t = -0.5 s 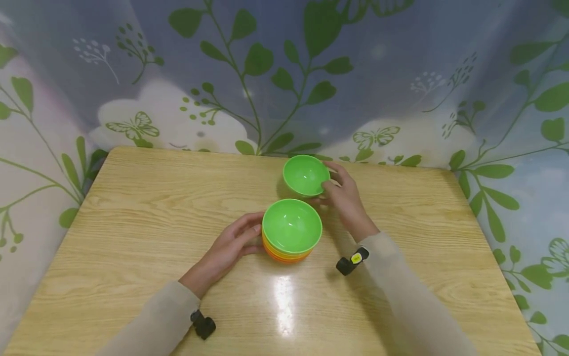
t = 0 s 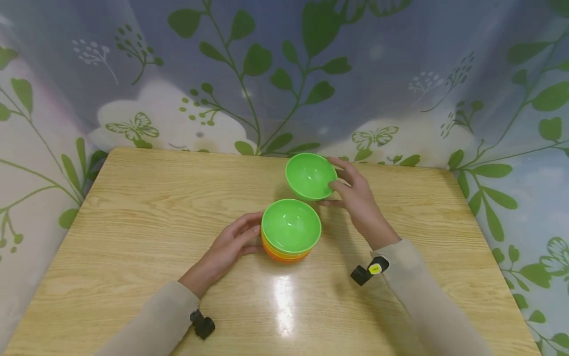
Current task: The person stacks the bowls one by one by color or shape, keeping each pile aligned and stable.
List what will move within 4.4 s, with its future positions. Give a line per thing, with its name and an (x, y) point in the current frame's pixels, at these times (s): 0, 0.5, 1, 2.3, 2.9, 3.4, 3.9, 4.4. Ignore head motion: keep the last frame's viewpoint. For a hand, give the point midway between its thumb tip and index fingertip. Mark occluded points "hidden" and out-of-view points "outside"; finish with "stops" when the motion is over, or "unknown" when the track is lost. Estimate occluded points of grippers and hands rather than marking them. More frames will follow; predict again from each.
green plastic bowl: (311, 177) (314, 181) (313, 186) (301, 210) (295, 221) stops
right hand: (327, 171) (332, 174) (331, 177) (316, 192) (309, 199) stops

